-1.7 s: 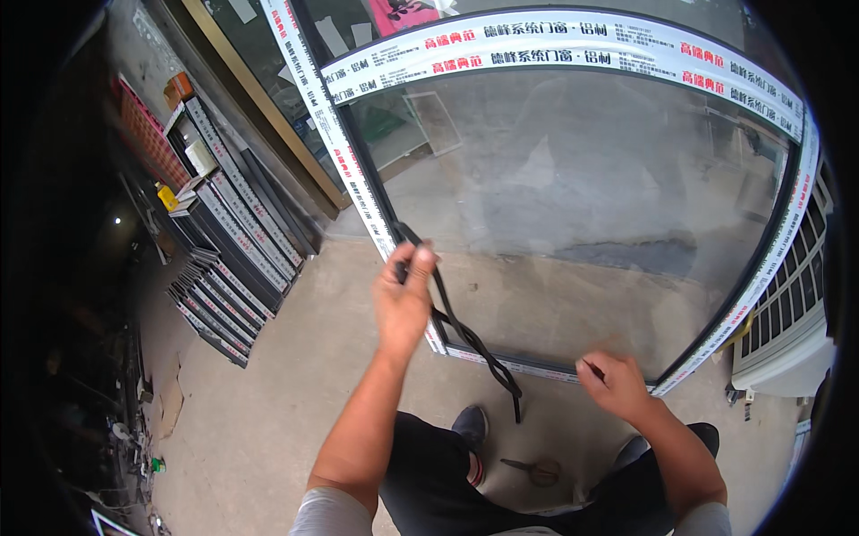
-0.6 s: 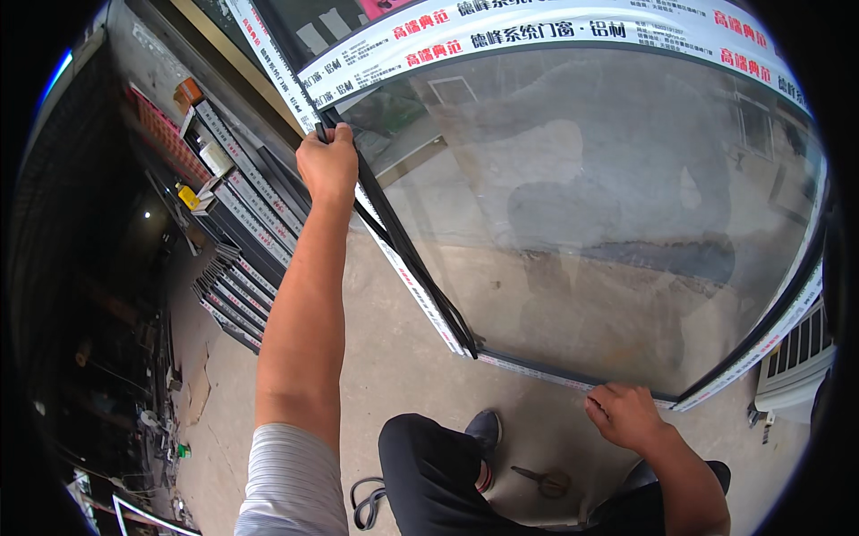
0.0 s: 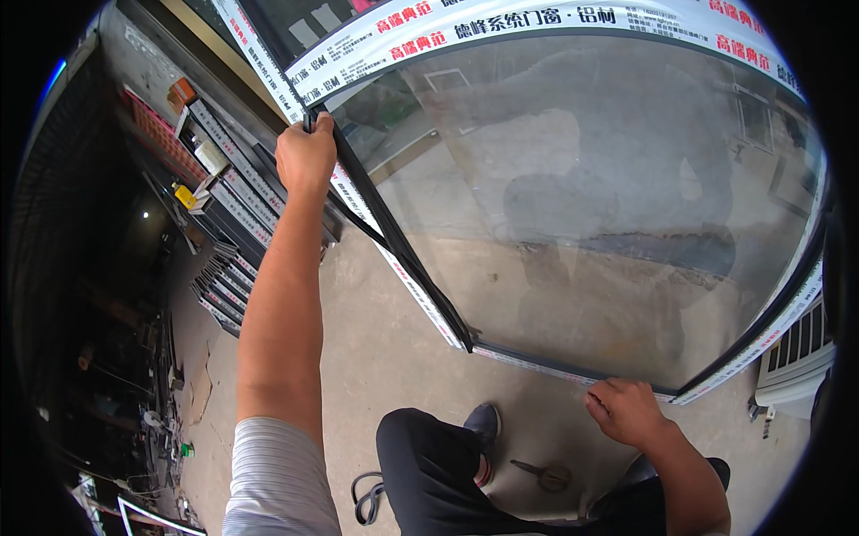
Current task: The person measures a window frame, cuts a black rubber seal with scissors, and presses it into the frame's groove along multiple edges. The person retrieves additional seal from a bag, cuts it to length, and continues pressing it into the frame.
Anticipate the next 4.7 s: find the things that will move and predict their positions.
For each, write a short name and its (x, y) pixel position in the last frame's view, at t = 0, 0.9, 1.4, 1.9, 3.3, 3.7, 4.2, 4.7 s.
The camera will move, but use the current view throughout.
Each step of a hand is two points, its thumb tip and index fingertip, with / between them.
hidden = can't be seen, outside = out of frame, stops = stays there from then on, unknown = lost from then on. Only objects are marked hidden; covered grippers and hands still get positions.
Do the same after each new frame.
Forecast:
black rubber seal strip: (391, 233) (396, 235) (387, 232) (389, 230) (410, 251) stops
black rubber seal strip: (374, 236) (384, 248) (384, 253) (395, 271) (437, 305) (458, 330) (547, 433) (621, 461)
left hand: (328, 116)/(320, 137) (327, 116)/(303, 138) (339, 137)/(302, 141) (358, 169)/(312, 156) (384, 209)/(342, 199) (421, 297)/(402, 300) (652, 462)/(633, 491) (640, 396)/(645, 396)
right hand: (591, 401)/(598, 400) (591, 408)/(599, 406) (587, 410)/(594, 408) (588, 410)/(595, 408) (586, 416)/(595, 415) (587, 416)/(595, 413) (572, 442)/(566, 429) (619, 401)/(607, 395)

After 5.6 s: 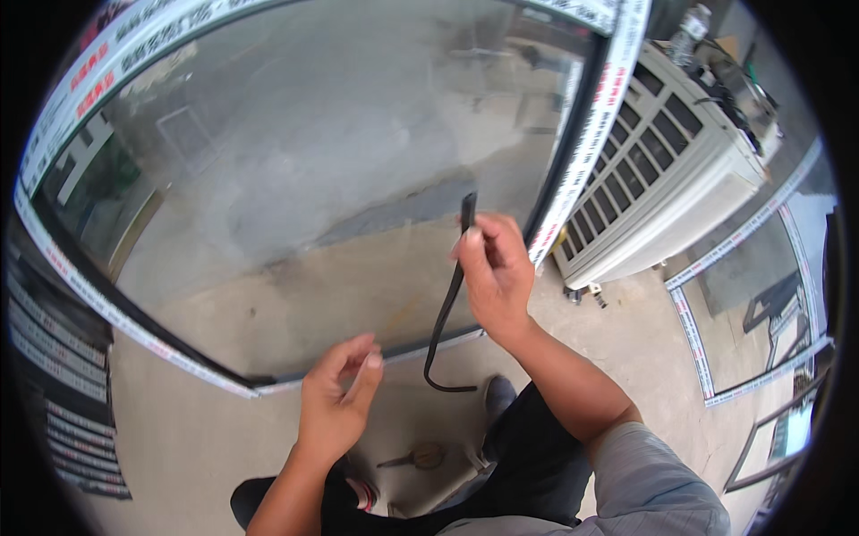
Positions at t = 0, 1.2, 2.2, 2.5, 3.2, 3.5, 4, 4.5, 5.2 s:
black rubber seal strip: (442, 319) (546, 198) (546, 197) (549, 198) (546, 197) (548, 197) (544, 205) stops
left hand: (379, 358)/(371, 338) (402, 381)/(392, 361) (403, 390)/(394, 365) (406, 394)/(396, 367) (409, 405)/(399, 378) (409, 406)/(398, 382) (411, 408)/(397, 385) (412, 412)/(396, 390) (410, 414)/(394, 393)
right hand: (467, 237)/(470, 221) (596, 63)/(608, 71) (595, 51)/(635, 55) (595, 50)/(638, 60) (586, 75)/(635, 72) (592, 73)/(638, 72) (585, 87)/(634, 82) (579, 107)/(628, 92) (572, 134)/(620, 110)

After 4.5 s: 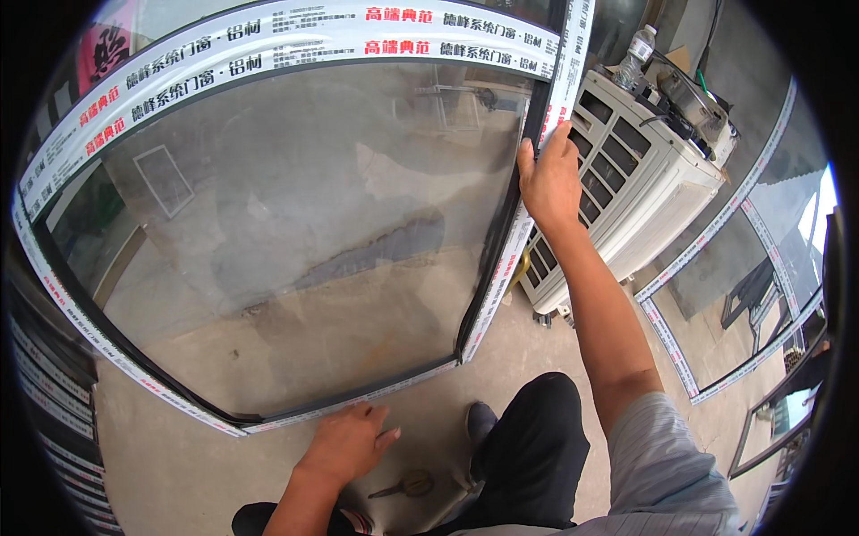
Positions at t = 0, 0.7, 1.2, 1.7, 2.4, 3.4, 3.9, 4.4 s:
black rubber seal strip: (497, 241) (497, 235) (493, 244) (489, 248) (491, 255) (488, 264) (486, 268) (458, 262)
left hand: (396, 434)/(379, 415) (395, 436)/(378, 418) (392, 440)/(375, 422) (394, 441)/(380, 421) (395, 441)/(381, 419) (398, 440)/(383, 426) (420, 419)/(412, 410) (452, 359)/(441, 361)
right hand: (525, 144)/(570, 123) (519, 169)/(563, 140) (512, 192)/(555, 161) (506, 205)/(544, 173) (499, 232)/(540, 201) (490, 253)/(527, 222) (481, 266)/(517, 229) (475, 266)/(509, 228)

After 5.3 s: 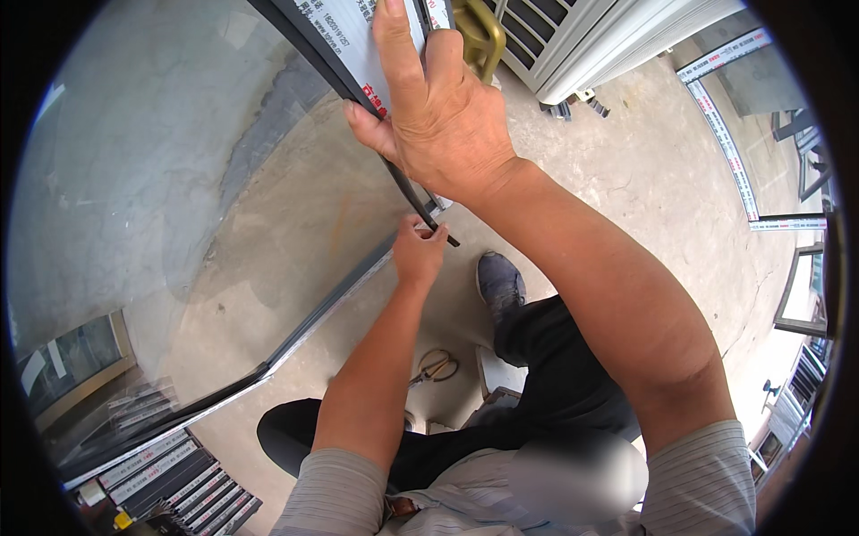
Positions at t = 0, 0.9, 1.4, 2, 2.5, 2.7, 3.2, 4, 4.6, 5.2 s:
black rubber seal strip: (360, 105) (354, 104) (350, 102) (346, 98) (342, 99) (339, 99) (340, 97) (330, 99) (350, 94) (371, 98)
left hand: (438, 222)/(430, 233) (425, 210)/(424, 211) (429, 206)/(433, 208) (441, 199)/(433, 204) (439, 191)/(417, 184) (439, 194)/(423, 190) (435, 201)/(433, 203) (439, 201)/(430, 208) (447, 200)/(445, 198) (445, 202)/(444, 198)

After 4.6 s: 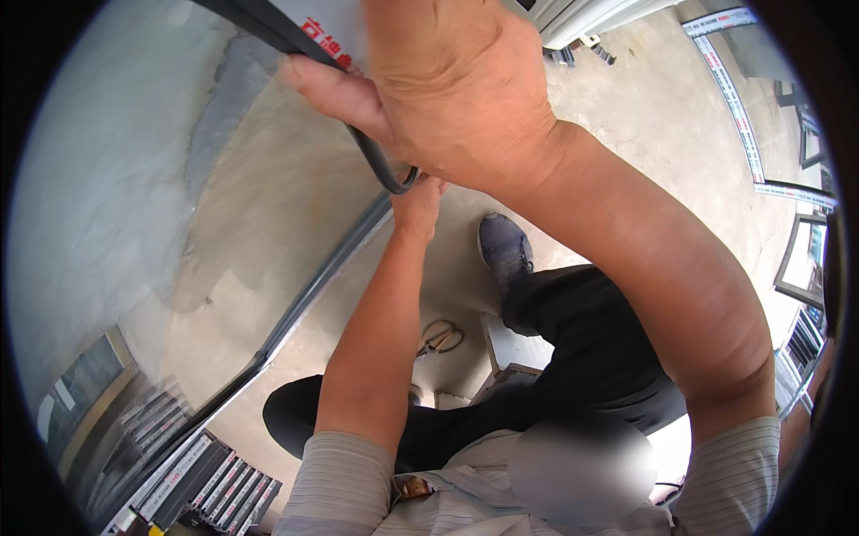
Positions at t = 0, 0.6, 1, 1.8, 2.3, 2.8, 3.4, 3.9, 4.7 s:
black rubber seal strip: (303, 51) (334, 53) (339, 55) (352, 51) (359, 48) (349, 46) (335, 47) (339, 45) (346, 46)
left hand: (438, 161)/(436, 159) (436, 163)/(434, 158) (425, 157)/(432, 156) (432, 154)/(434, 152) (423, 143)/(435, 142) (421, 147)/(436, 148) (400, 128)/(424, 124) (401, 122)/(430, 116) (272, 409)/(273, 381)

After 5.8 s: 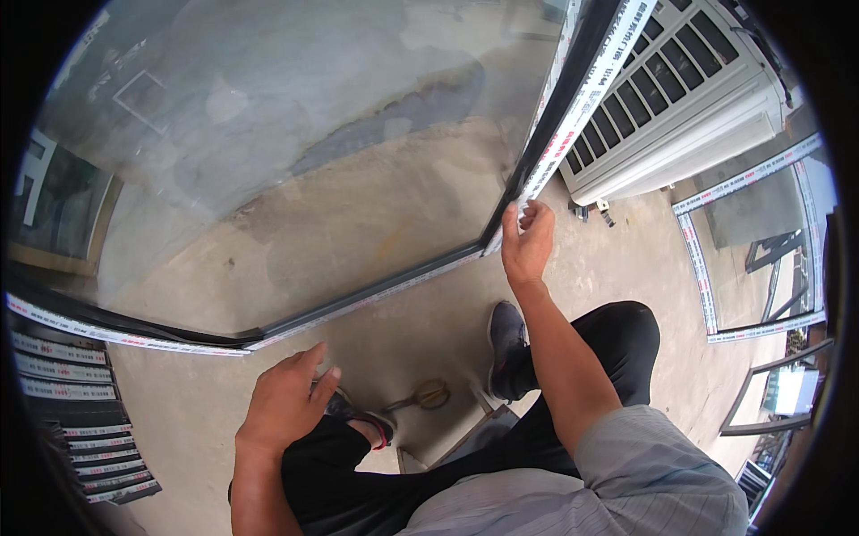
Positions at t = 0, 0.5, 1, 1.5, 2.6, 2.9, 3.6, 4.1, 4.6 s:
black rubber seal strip: (533, 150) (537, 138) (536, 132) (541, 136) (536, 138) (535, 141) (529, 148) (531, 146) (525, 156)
right hand: (510, 208)/(530, 204) (506, 192)/(511, 193) (505, 188)/(513, 186) (507, 187)/(517, 190) (520, 175)/(568, 158) (521, 184)/(561, 173) (503, 203)/(509, 206) (511, 198)/(536, 199) (504, 198)/(547, 186)

